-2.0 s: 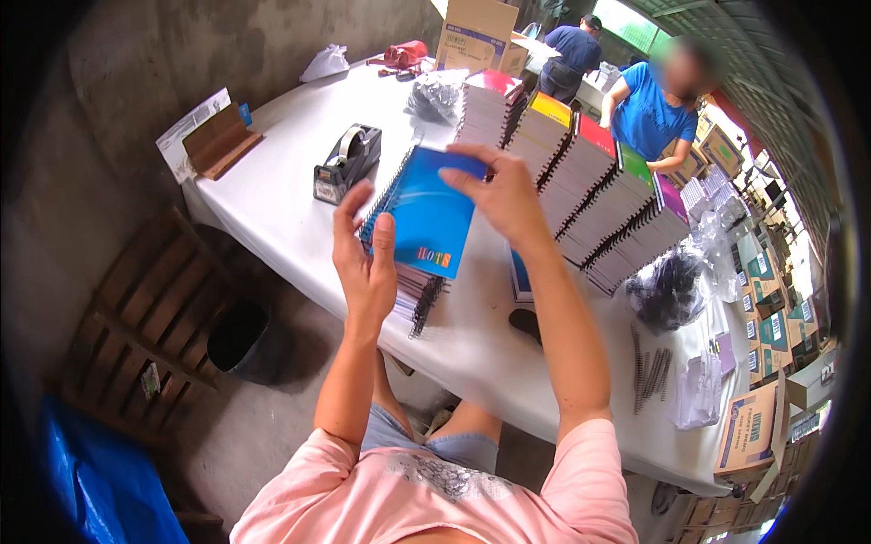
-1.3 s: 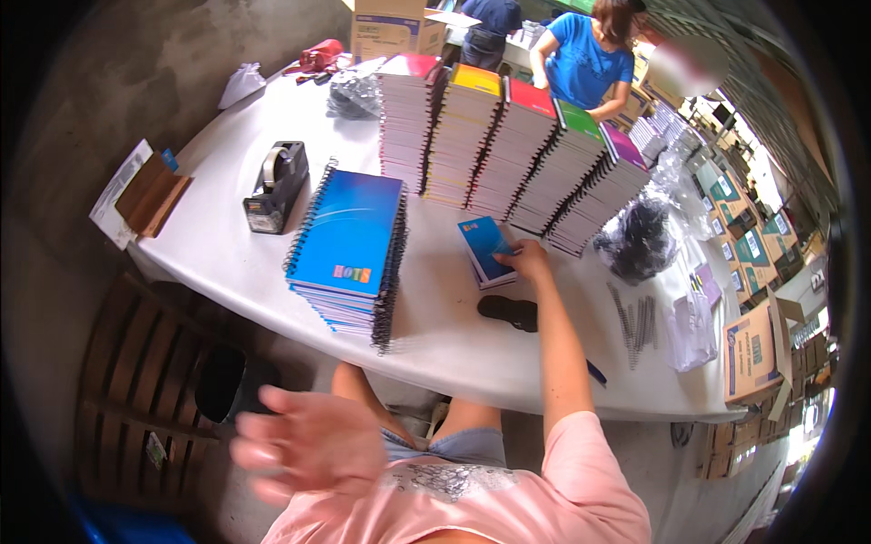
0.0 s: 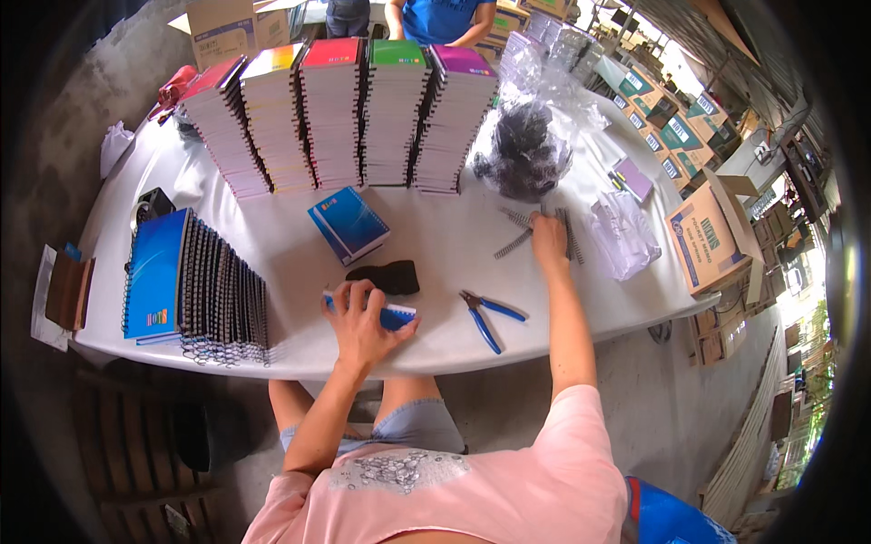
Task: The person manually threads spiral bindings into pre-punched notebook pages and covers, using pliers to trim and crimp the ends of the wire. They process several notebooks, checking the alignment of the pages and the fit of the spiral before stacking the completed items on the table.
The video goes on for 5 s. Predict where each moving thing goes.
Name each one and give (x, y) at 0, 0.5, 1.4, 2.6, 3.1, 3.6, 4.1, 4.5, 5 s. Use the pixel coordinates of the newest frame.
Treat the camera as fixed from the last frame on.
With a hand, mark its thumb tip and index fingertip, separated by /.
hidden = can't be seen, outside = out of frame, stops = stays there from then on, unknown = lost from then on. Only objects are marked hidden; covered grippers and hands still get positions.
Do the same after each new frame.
blue notebook: (374, 311) (378, 317) (386, 308) (387, 319) (386, 323) (388, 315) (392, 321) stops
black rubber pad: (385, 277) (385, 277) (385, 277) (385, 277) (385, 277) (385, 277) (388, 276) (470, 315) (448, 327)
black spiral coil: (551, 231) (415, 319) (422, 325) (417, 327) (415, 340) (410, 325) (414, 341) (414, 347) (424, 349)
left hand: (412, 320)/(381, 306) (410, 329)/(383, 316) (416, 332)/(389, 314) (406, 334)/(386, 332) (403, 339)/(383, 336) (406, 331)/(384, 314) (413, 340)/(376, 326) stops
right hand: (538, 226)/(534, 220) (441, 317)/(429, 300) (431, 326)/(431, 315) (434, 332)/(422, 316) (437, 340)/(421, 330) (431, 322)/(424, 304) (417, 279)/(399, 262) (449, 308)/(436, 312) (430, 319)/(418, 310)

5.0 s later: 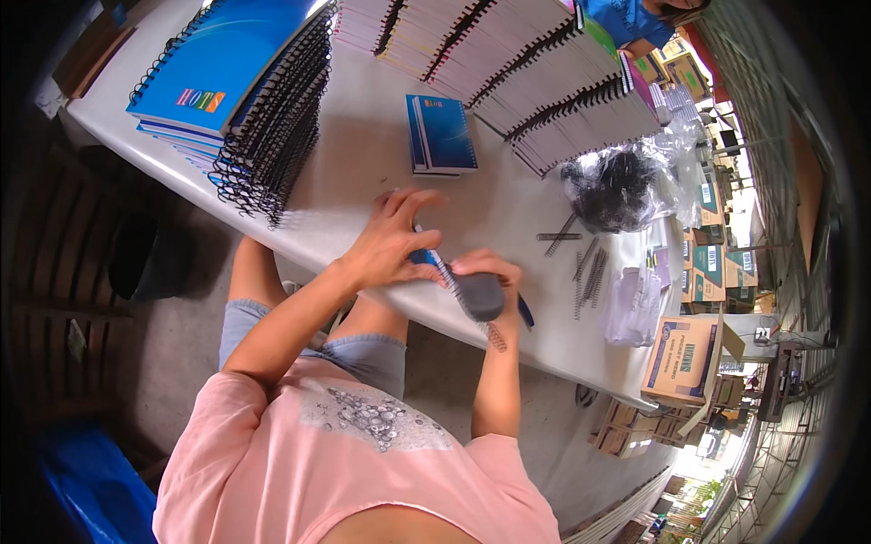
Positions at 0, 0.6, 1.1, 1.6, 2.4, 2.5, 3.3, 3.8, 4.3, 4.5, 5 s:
blue notebook: (423, 252) (429, 255) (429, 254) (433, 252) (432, 207) (436, 202) (470, 239) (255, 54) (253, 41) (238, 46) (227, 45)
blue notebook: (445, 132) (445, 132) (445, 132) (445, 132) (445, 132) (445, 132) (445, 132) (445, 132) (445, 132) (448, 132) (426, 224)
black rubber pad: (478, 292) (483, 250) (471, 243) (473, 222) (473, 234) stops
blue-handled pliers: (524, 310) (524, 310) (524, 310) (524, 310) (451, 268) (443, 274) hidden hidden hidden (513, 321) (513, 321)
black spiral coil: (474, 310) (463, 294) (445, 262) (444, 250) (449, 206) (452, 205) (470, 213) (397, 129) (307, 44) (290, 50) (277, 50)
left hand: (442, 284)/(417, 249) (440, 275)/(422, 230) (433, 269)/(407, 204) (432, 243)/(409, 202) (417, 225)/(369, 158) (416, 226)/(376, 164) (407, 287)/(360, 223) (135, 128)/(135, 66) (190, 95)/(185, 60) (182, 96)/(169, 63) (461, 297)/(469, 231)
right hand: (465, 274)/(462, 259) (474, 255)/(461, 240) (455, 241)/(450, 222) (490, 247)/(511, 217) (430, 284)/(446, 248) (427, 286)/(443, 250) (510, 234)/(561, 179) outside (467, 110)/(499, 98) (441, 141)/(467, 146) (437, 241)/(452, 219)

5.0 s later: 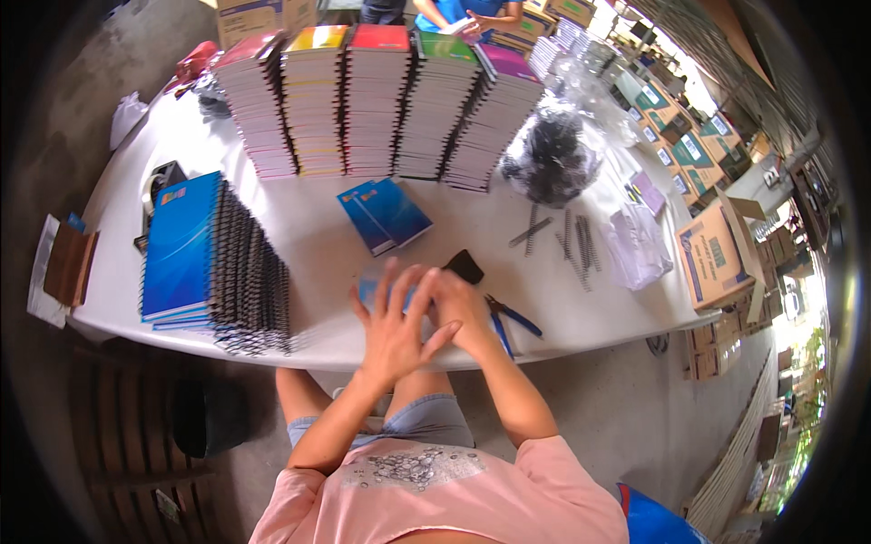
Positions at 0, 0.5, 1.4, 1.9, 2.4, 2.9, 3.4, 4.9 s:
blue notebook: (392, 296) (392, 326) (388, 316) (387, 314) (388, 307) (392, 307) (395, 312) (406, 315)
black rubber pad: (461, 269) (461, 269) (461, 269) (461, 269) (461, 269) (461, 269) (461, 269) (450, 304)
black spiral coil: (531, 231) (529, 224) (440, 312) (443, 318) (445, 317) (448, 321) (449, 321) (453, 347)
left hand: (453, 336)/(428, 283) (424, 337)/(390, 317) (434, 322)/(406, 308) (433, 322)/(403, 305) (437, 317)/(409, 300) (444, 322)/(416, 304) (444, 321)/(416, 305) (444, 333)/(414, 309)
right hand: (417, 301)/(419, 277) (526, 224)/(540, 212) (456, 315)/(449, 301) (449, 318)/(446, 304) (449, 318)/(446, 304) (456, 321)/(448, 305) (458, 320)/(455, 305) (460, 326)/(444, 296)

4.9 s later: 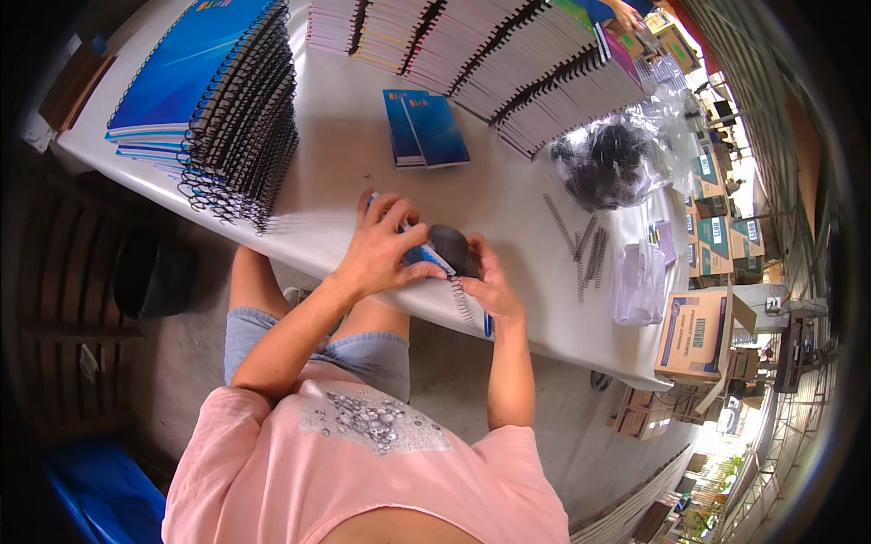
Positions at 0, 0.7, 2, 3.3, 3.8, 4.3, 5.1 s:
blue notebook: (412, 241) (419, 244) (428, 248) (438, 209) (482, 218) (202, 62) (184, 61)
black rubber pad: (455, 250) (481, 255) (441, 209) (460, 218) stops
blue-handled pliers: (489, 320) (489, 320) (489, 320) (453, 273) hidden hidden (514, 307)
black spiral coil: (460, 298) (472, 279) (440, 247) (450, 193) (482, 198) (148, 59) (143, 54)
left hand: (439, 276)/(418, 238) (445, 274)/(424, 237) (435, 263)/(403, 195) (414, 211)/(358, 152) (396, 258)/(360, 194) (124, 125)/(138, 77) (433, 293)/(438, 252)
right hand: (455, 276)/(453, 239) (475, 255)/(473, 241) (455, 217)/(448, 201) (441, 297)/(440, 256) (507, 225)/(541, 180) (239, 24)/outside (429, 155)/(458, 140)

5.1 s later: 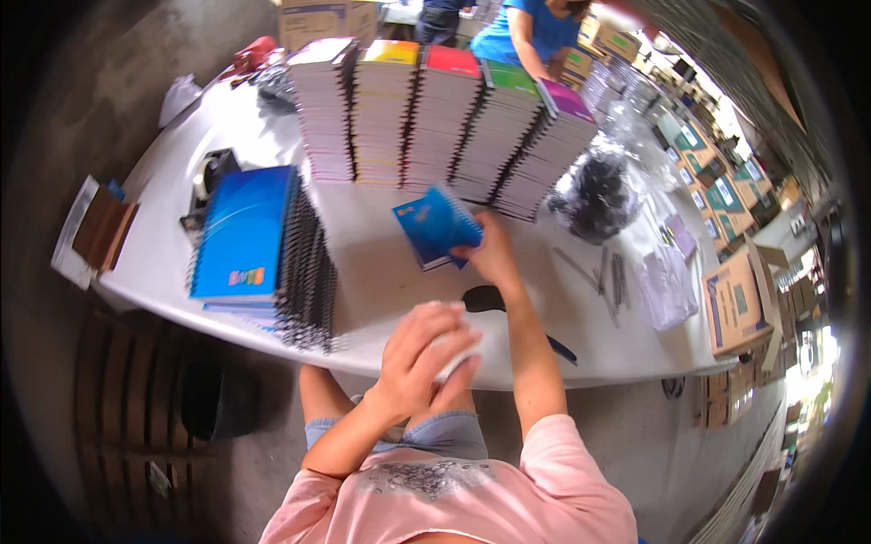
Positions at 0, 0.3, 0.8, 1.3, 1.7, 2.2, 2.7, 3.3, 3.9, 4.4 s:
blue notebook: (450, 223) (437, 316) (434, 313) (438, 317) (442, 314) (446, 312) (444, 312) (450, 314) (451, 322) (454, 324)
black rubber pad: (485, 299) (485, 299) (485, 299) (485, 299) (485, 299) (485, 299) (485, 299) (485, 299) (503, 318) (507, 305)
black spiral coil: (577, 268) (577, 268) (566, 247) (514, 316) (502, 320) (504, 314) (500, 326) (505, 331) (516, 350) (508, 351)
left hand: (480, 367)/(476, 337) (472, 330)/(452, 301) (475, 326)/(452, 308) (476, 329)/(455, 311) (479, 329)/(458, 310) (484, 329)/(462, 308) (486, 328)/(460, 311) (484, 334)/(464, 316) (482, 339)/(460, 319) (476, 340)/(446, 309)
right hand: (452, 252)/(472, 230) (480, 345)/(479, 290) (562, 256)/(560, 235) (503, 314)/(499, 303) (508, 319)/(496, 314) (511, 314)/(495, 309) (512, 325)/(494, 317) (505, 335)/(500, 312) (499, 325)/(492, 321) (507, 316)/(492, 301)

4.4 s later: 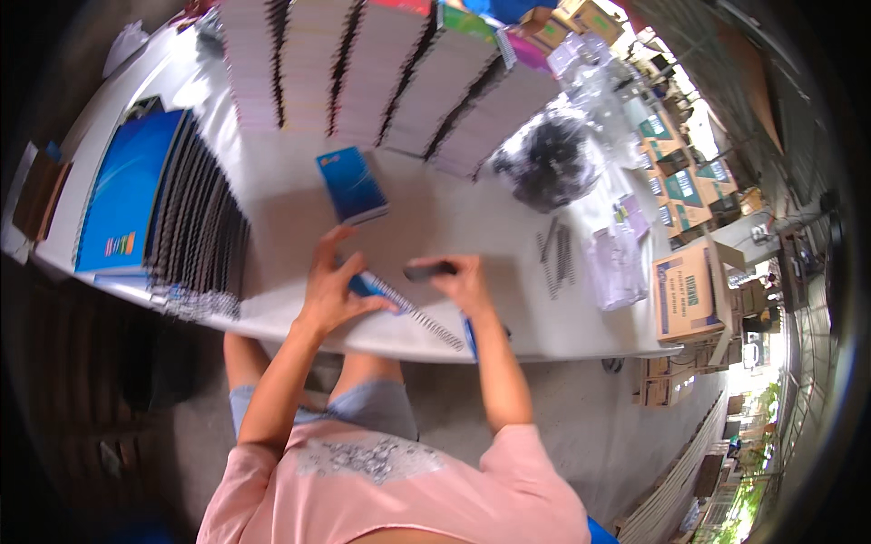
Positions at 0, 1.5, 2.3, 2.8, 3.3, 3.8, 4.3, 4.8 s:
blue notebook: (373, 287) (371, 272) (367, 255) (390, 247) (331, 116) (165, 196) (180, 177) (170, 178)
black rubber pad: (430, 269) (398, 231) stops
blue-handled pliers: (475, 335) (469, 310) (377, 327) (468, 312) (454, 324) (413, 357) stops
black spiral coil: (429, 322) (377, 256) (382, 248) (399, 225) (295, 97) (251, 140) (222, 174) (217, 176)
left hand: (394, 307)/(362, 271) (353, 268)/(325, 236) (351, 275)/(286, 233) (361, 254)/(321, 220) (106, 308)/(52, 277) (100, 281)/(91, 217) (140, 247)/(90, 222) (129, 517)/(72, 473)
right hand: (431, 281)/(414, 264) (455, 326)/(488, 286) (372, 342)/(376, 299) (454, 312)/(472, 290) (414, 97)/(379, 53) (110, 204)/(87, 205) (196, 116)/(210, 105) (376, 186)/(412, 166)

